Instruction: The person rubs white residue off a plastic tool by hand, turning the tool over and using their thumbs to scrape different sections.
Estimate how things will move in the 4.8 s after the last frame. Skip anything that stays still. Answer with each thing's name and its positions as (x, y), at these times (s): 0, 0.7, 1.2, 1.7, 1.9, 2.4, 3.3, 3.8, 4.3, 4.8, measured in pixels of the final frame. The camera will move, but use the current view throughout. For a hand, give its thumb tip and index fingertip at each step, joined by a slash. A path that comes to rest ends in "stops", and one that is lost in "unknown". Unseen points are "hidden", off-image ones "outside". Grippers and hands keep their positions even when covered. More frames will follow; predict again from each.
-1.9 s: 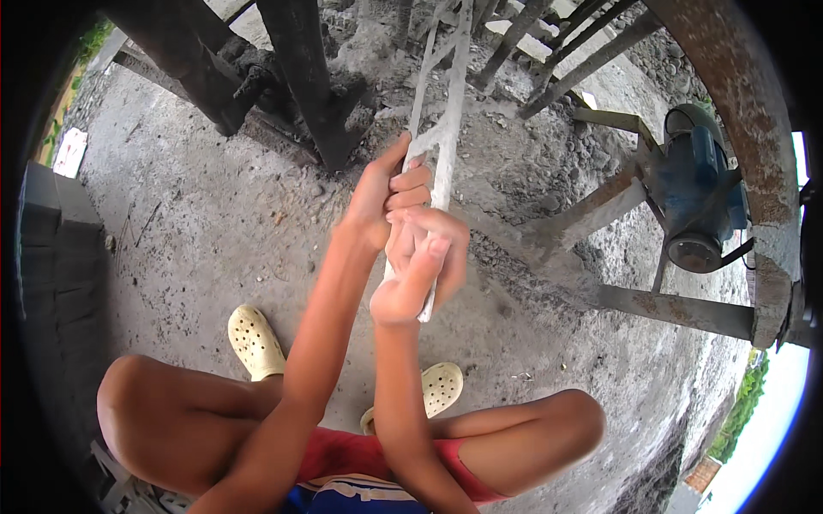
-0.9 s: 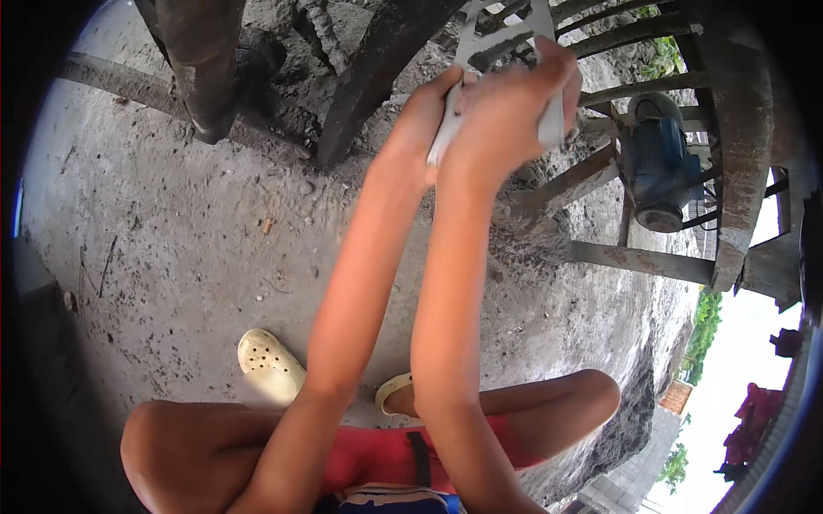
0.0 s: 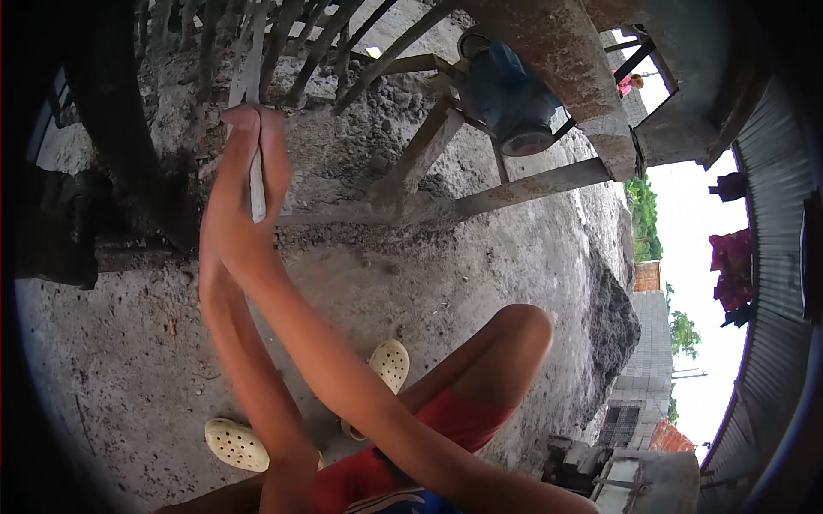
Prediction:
cement-coated ladder-shaped frame tool: (249, 75) (231, 93) (210, 59) (249, 85) (218, 67) (251, 57) (246, 104) (267, 120) (320, 239) (424, 221)
left hand: (222, 121)/(258, 124) (241, 112)/(274, 112) (260, 69)/(273, 64) (248, 137)/(263, 159) (237, 89)/(231, 96) (245, 81)/(253, 76) (247, 147)/(271, 143) (239, 150)/(271, 163) (288, 257)/(332, 291) (390, 271)/(417, 308)
right hand: (244, 116)/(226, 115) (266, 88)/(257, 95) (210, 42)/(209, 51) (280, 113)/(266, 119) (247, 85)/(230, 90) (274, 85)/(248, 97) (261, 135)/(236, 139) (306, 177)/(276, 182) (441, 364)/(384, 336) (515, 373)/(493, 365)

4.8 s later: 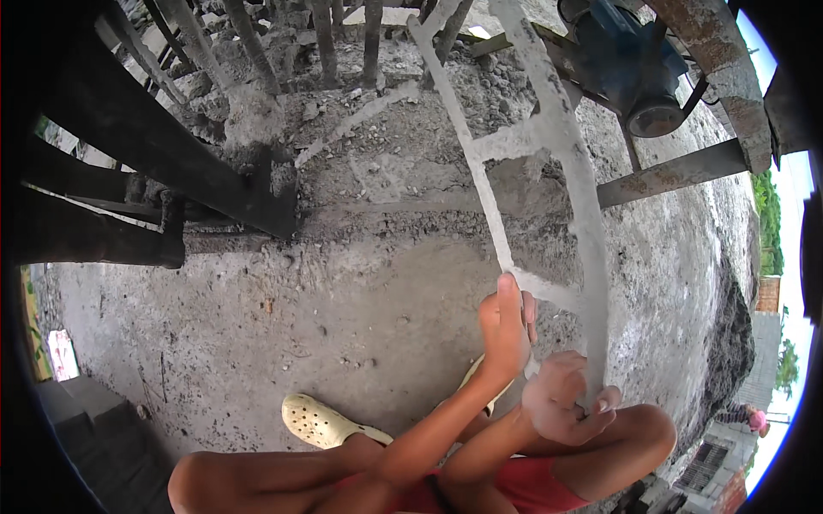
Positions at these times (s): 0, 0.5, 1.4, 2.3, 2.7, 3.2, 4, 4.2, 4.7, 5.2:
cement-coated ladder-shaped frame tool: (534, 212) (448, 144) (420, 111) (403, 31) (439, 100) (432, 116) (414, 55) (413, 100) (418, 115) (421, 76)
left hand: (492, 269)/(521, 315) (412, 165)/(434, 208) (393, 178)/(434, 199) (383, 64)/(418, 97) (410, 147)/(438, 199) (399, 160)/(429, 177) (386, 98)/(415, 118) (376, 138)/(405, 161) (395, 167)/(425, 195) (401, 135)/(433, 157)
right hand: (613, 411)/(591, 398) (513, 245)/(469, 224) (480, 166)/(447, 151) (427, 21)/(413, 21) (526, 151)/(492, 135) (496, 173)/(462, 155) (472, 73)/(433, 67) (458, 146)/(431, 133) (432, 180)/(417, 164) (426, 120)/(410, 141)

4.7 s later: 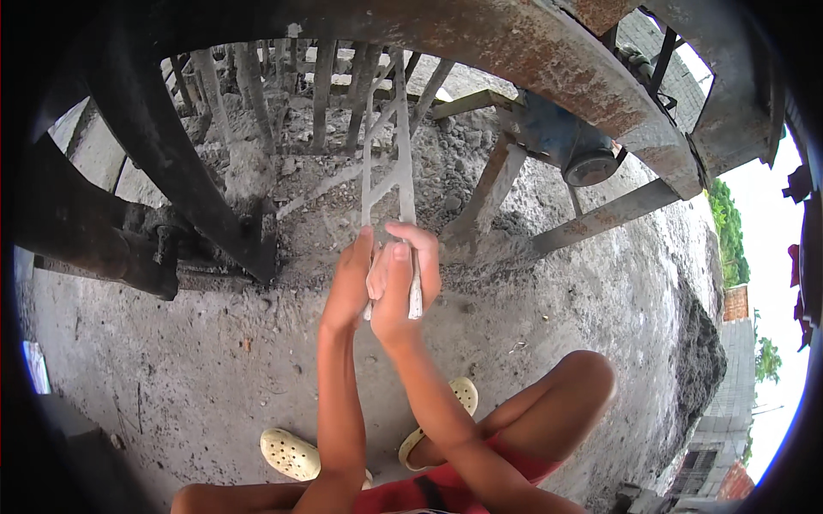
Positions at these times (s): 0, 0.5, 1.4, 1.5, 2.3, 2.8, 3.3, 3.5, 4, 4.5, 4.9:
cement-coated ladder-shaped frame tool: (388, 182) (392, 149) (379, 89) (381, 80) (404, 98) (397, 165) (399, 248) (399, 247) (437, 250) (403, 249) (444, 266)
left hand: (367, 224)/(391, 248) (372, 196)/(398, 216) (345, 163)/(365, 166) (343, 166)/(362, 167) (324, 222)/(344, 226) (374, 199)/(402, 206) (359, 230)/(389, 248) (370, 224)/(396, 252) (404, 234)/(431, 248) (378, 258)/(396, 268) (407, 281)/(424, 305)
right hand: (400, 236)/(388, 224) (396, 190)/(382, 205) (379, 110)/(364, 126) (374, 98)/(359, 115) (411, 119)/(385, 120) (433, 221)/(402, 207) (432, 329)/(414, 307) (433, 354)/(404, 323) (487, 353)/(473, 310) (399, 282)/(412, 264) (434, 322)/(433, 344)

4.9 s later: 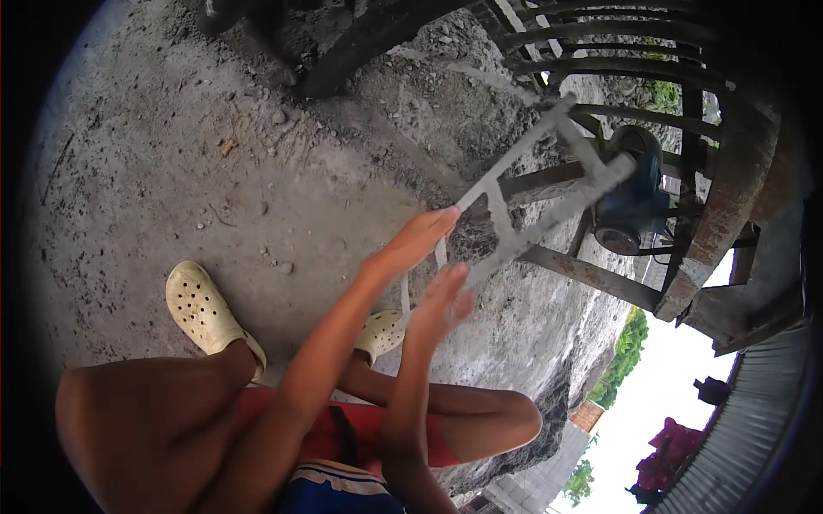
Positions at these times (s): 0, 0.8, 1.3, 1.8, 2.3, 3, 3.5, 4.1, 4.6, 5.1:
cement-coated ladder-shaped frame tool: (499, 216) (493, 181) (513, 171) (502, 213) (540, 186) (509, 173) (507, 202) (545, 158) (503, 150) (513, 150)
left hand: (453, 202)/(444, 231) (368, 142)/(397, 157) (415, 166)/(436, 190) (474, 184)/(507, 191) (515, 202)/(554, 209) (554, 217)/(548, 214) (565, 222)/(563, 225) (574, 204)/(576, 202) (535, 176)/(533, 178) (545, 186)/(539, 182)
right hand: (459, 256)/(436, 273) (488, 217)/(492, 226) (517, 228)/(521, 238) (529, 238)/(536, 242) (558, 223)/(563, 224) (534, 212)/(543, 214) (536, 231)/(536, 217) (550, 209)/(553, 196) (526, 197)/(528, 177) (524, 200)/(533, 177)

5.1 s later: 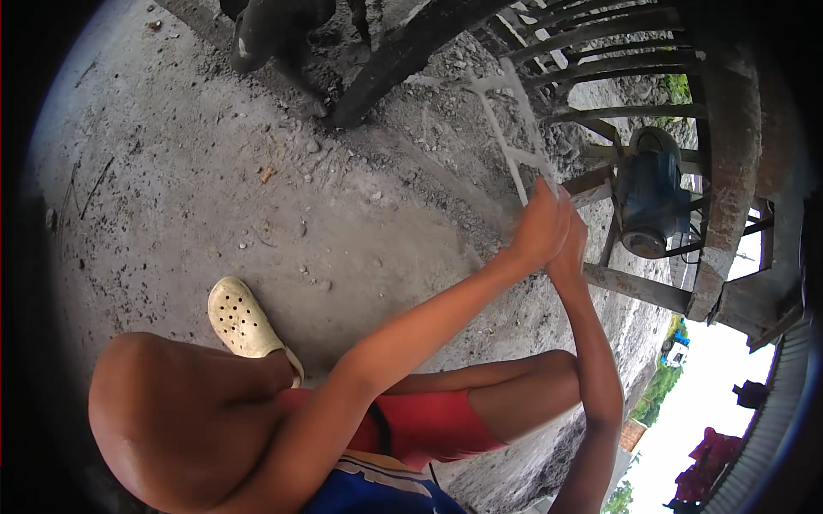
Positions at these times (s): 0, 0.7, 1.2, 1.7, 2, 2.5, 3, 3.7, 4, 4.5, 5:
cement-coated ladder-shaped frame tool: (527, 161) (522, 155) (509, 165) (470, 201) (529, 193) (498, 196) (517, 187) (506, 173) (536, 192) (516, 157) (465, 174)
left hand: (561, 191)/(555, 188) (561, 196)/(553, 181) (543, 189)/(538, 184) (505, 201)/(496, 192) (563, 230)/(558, 225) (530, 208)/(532, 231) (533, 185)/(530, 209) (515, 173)/(517, 197) (551, 207)/(540, 219) (547, 183)/(541, 199) (499, 155)/(500, 169)
right hand: (543, 207)/(550, 185) (523, 200)/(531, 177) (524, 204)/(531, 182) (505, 259)/(503, 261) (527, 274)/(521, 278) (514, 265)/(517, 263) (515, 239)/(516, 242) (498, 231)/(500, 236) (502, 255)/(506, 238) (498, 237)/(502, 227) (470, 237)/(467, 252)

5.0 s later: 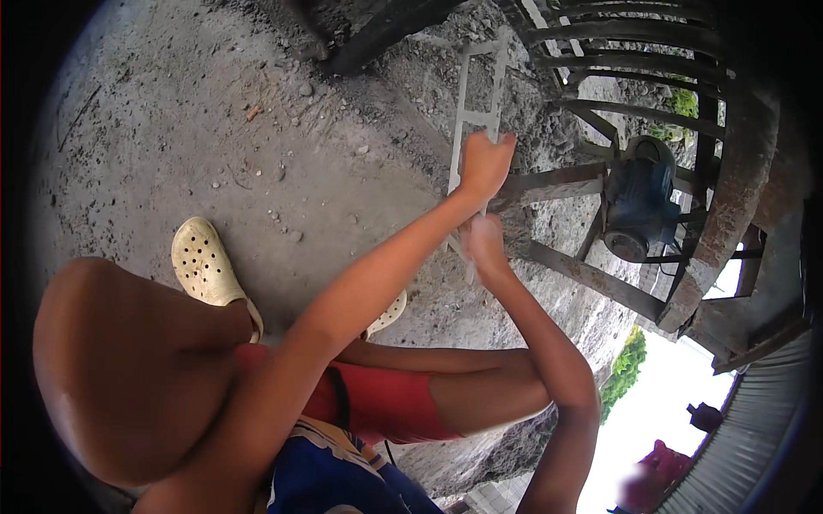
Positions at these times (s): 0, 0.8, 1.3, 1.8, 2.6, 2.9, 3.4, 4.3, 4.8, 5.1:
cement-coated ladder-shaped frame tool: (473, 148) (471, 143) (465, 152) (526, 135) (491, 127) (508, 146) (542, 160) (555, 100) (548, 124) (553, 162)
left hand: (513, 136)/(510, 150) (514, 131)/(501, 143) (507, 145)/(503, 156) (578, 148)/(565, 155) (546, 109)/(520, 117) (566, 73)/(528, 75) (600, 97)/(565, 99) (585, 45)/(571, 52) (599, 55)/(582, 65) (602, 88)/(581, 97)
right hand: (464, 212)/(459, 226) (467, 207)/(468, 225) (461, 217)/(460, 232) (492, 193)/(486, 202) (461, 195)/(460, 211) (456, 265)/(463, 261) (504, 292)/(504, 298) (535, 191)/(528, 225) (521, 225)/(508, 260) (530, 279)/(502, 299)

